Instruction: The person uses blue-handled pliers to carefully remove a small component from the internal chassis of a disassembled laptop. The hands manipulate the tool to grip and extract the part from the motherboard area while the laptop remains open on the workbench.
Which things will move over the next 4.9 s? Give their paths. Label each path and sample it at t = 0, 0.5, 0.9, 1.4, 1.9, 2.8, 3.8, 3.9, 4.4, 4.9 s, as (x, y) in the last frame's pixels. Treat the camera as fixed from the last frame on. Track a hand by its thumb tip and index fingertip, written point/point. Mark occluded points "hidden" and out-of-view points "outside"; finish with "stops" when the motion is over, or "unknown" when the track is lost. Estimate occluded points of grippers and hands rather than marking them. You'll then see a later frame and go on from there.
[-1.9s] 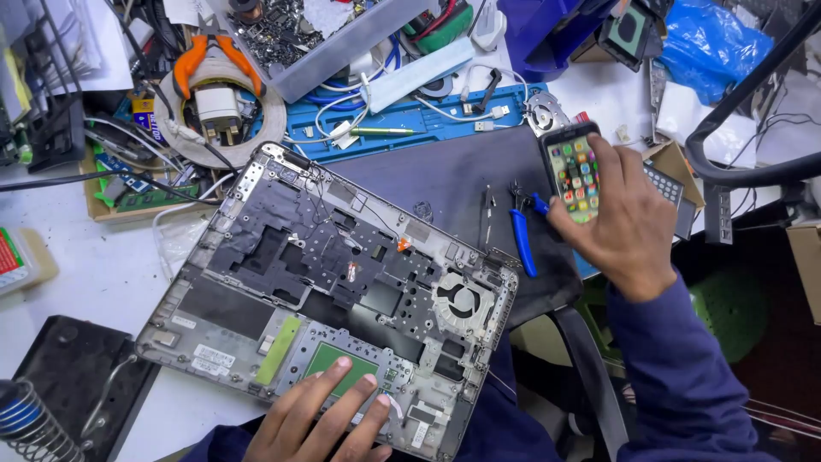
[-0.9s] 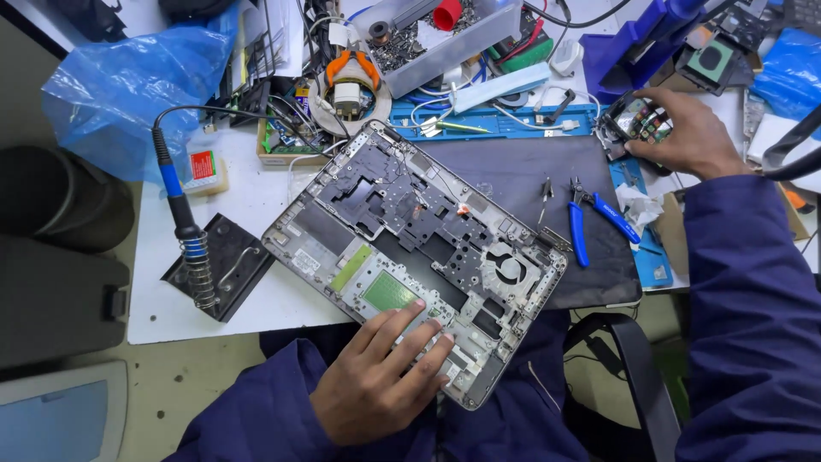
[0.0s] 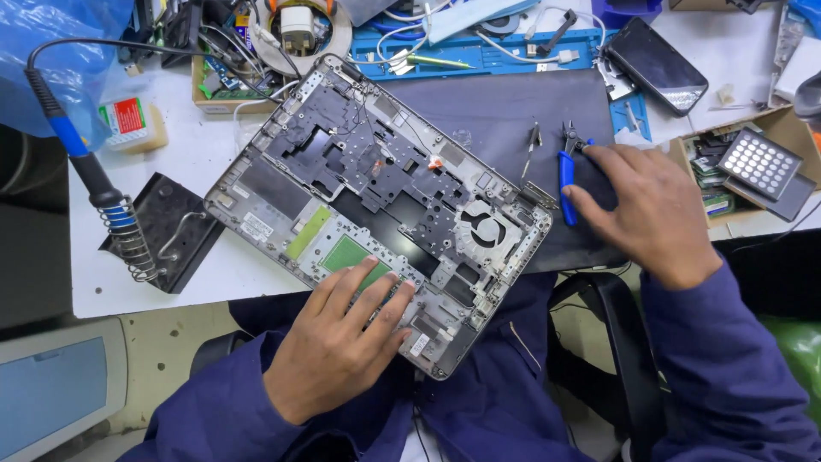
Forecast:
blue-handled pliers: (573, 162) (595, 164) (649, 246) (583, 352) (565, 337) (553, 318) (544, 322) (545, 325) (549, 334) (573, 323)
silver laptop chassis: (380, 209) (380, 209) (380, 209) (380, 209) (380, 209) (380, 209) (396, 226) (395, 225) (416, 188) (388, 224)
left hand: (412, 327)/(410, 286) (386, 280)/(382, 240) (397, 285)/(395, 240) (494, 264)/(506, 195) (500, 199)/(483, 178) (381, 355)/(367, 295) (382, 326)/(380, 324) (389, 318)/(389, 319) (452, 248)/(459, 249) (401, 325)/(399, 325)
right hand: (568, 192)/(590, 151) (580, 184)/(603, 162) (702, 277)/(636, 212) (618, 363)/(541, 317) (591, 359)/(528, 313) (564, 329)/(519, 289) (551, 345)/(516, 305) (549, 342)/(512, 298) (551, 348)/(512, 302) (578, 336)/(545, 295)

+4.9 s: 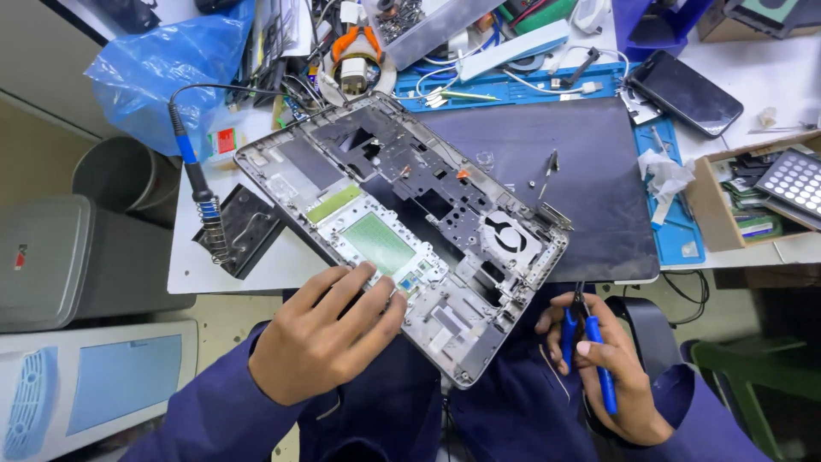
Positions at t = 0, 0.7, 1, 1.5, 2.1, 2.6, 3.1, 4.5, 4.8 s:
blue-handled pliers: (582, 332) (607, 298) (596, 298) (622, 290) (474, 269) (473, 287) (477, 287) stops
tiny metal and plastic component: (531, 184) (531, 184) (511, 196) (473, 221) (415, 259) stops
left hand: (404, 305)/(401, 302) (432, 330)/(428, 288) (506, 185)/(519, 187) (522, 194)/(527, 192) (423, 265)/(427, 251) (426, 268)/(418, 249) (426, 270)/(416, 252) (427, 264)/(429, 248) (428, 266)/(430, 250)
right hand: (582, 342)/(555, 304) (598, 314)/(590, 251) (577, 306)/(585, 250) (620, 305)/(612, 243) (468, 289)/(462, 225) (471, 300)/(470, 240) (478, 301)/(475, 249) (473, 300)/(473, 238) (475, 301)/(476, 242)

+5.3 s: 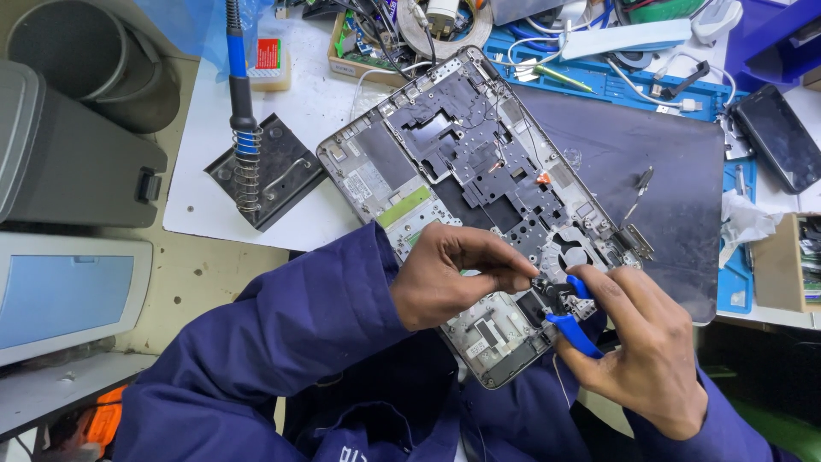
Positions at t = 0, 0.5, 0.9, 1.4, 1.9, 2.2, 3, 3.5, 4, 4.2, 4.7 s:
left hand: (526, 280)/(533, 270) (519, 281)/(531, 274) (521, 283)/(532, 273) (534, 287)/(541, 271) (533, 291)/(537, 277) (532, 293)/(537, 279) (536, 294)/(541, 277) (529, 276)/(545, 256) (530, 278)/(540, 263) (530, 282)/(539, 264) (530, 289)/(544, 277)
right hand: (560, 323)/(575, 269) (564, 324)/(580, 276) (573, 330)/(581, 277) (570, 329)/(571, 269) (578, 331)/(572, 272) (574, 337)/(574, 280) (582, 340)/(560, 283) (569, 331)/(565, 270) (564, 331)/(567, 266) (564, 324)/(569, 267) (565, 327)/(570, 277)

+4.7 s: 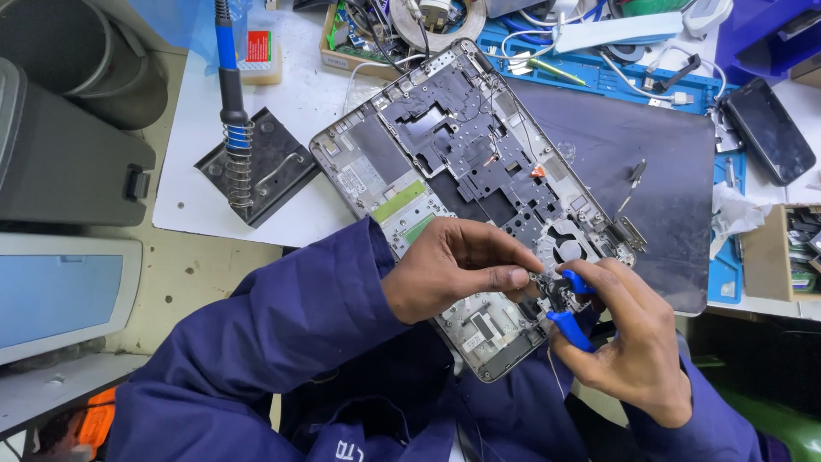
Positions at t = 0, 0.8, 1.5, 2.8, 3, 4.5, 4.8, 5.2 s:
right hand: (560, 319)/(565, 269) (577, 295)/(574, 258) (578, 284)/(581, 275) (569, 289)/(581, 259) (578, 287)/(579, 261) (588, 296)/(569, 270) (575, 297)/(566, 263) (568, 292)/(578, 251)

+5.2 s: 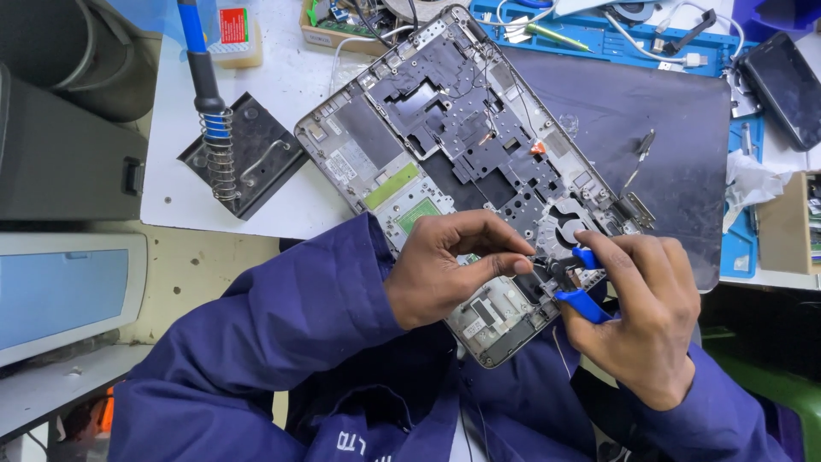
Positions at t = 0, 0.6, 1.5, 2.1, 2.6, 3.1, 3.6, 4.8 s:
blue-handled pliers: (577, 281) (575, 284) (573, 280) (573, 280) (568, 281) (562, 283) (561, 286) (573, 289)
left hand: (532, 267)/(530, 253) (532, 273)/(530, 254) (530, 262)/(526, 248) (531, 267)/(527, 251) (527, 263)/(526, 252) (527, 261)/(524, 253) (521, 269)/(524, 256) (532, 257)/(532, 275)
right hand: (571, 276)/(582, 233) (576, 274)/(576, 244) (576, 272)/(585, 238) (571, 274)/(580, 236) (582, 274)/(576, 243) (570, 291)/(562, 257) (577, 292)/(563, 257) (553, 286)/(560, 249)

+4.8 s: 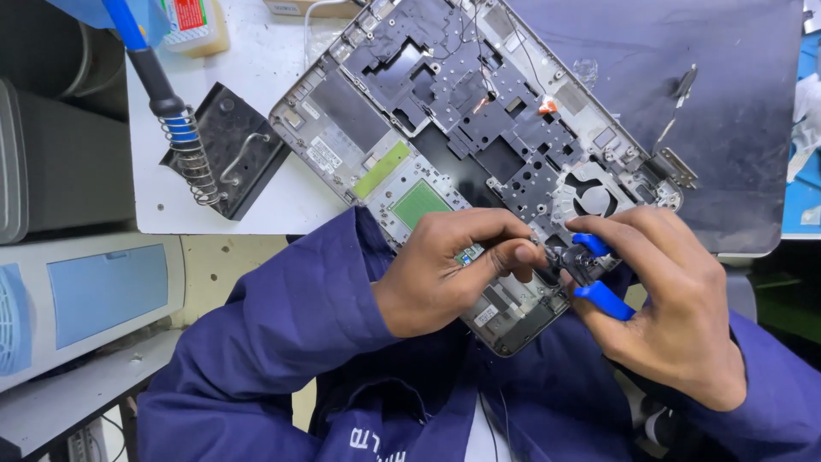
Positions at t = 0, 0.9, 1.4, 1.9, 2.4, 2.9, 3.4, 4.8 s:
left hand: (534, 245)/(537, 264) (544, 263)/(537, 243) (535, 261)/(533, 245) (534, 266)/(530, 254) (534, 265)/(531, 251) (535, 257)/(529, 242) (536, 249)/(530, 232) (537, 253)/(535, 241)
right hand: (567, 269)/(573, 226) (585, 273)/(577, 227) (587, 263)/(590, 220) (601, 253)/(594, 228) (605, 253)/(593, 234) (601, 258)/(592, 241) (581, 254)/(591, 213) (602, 242)/(599, 221)

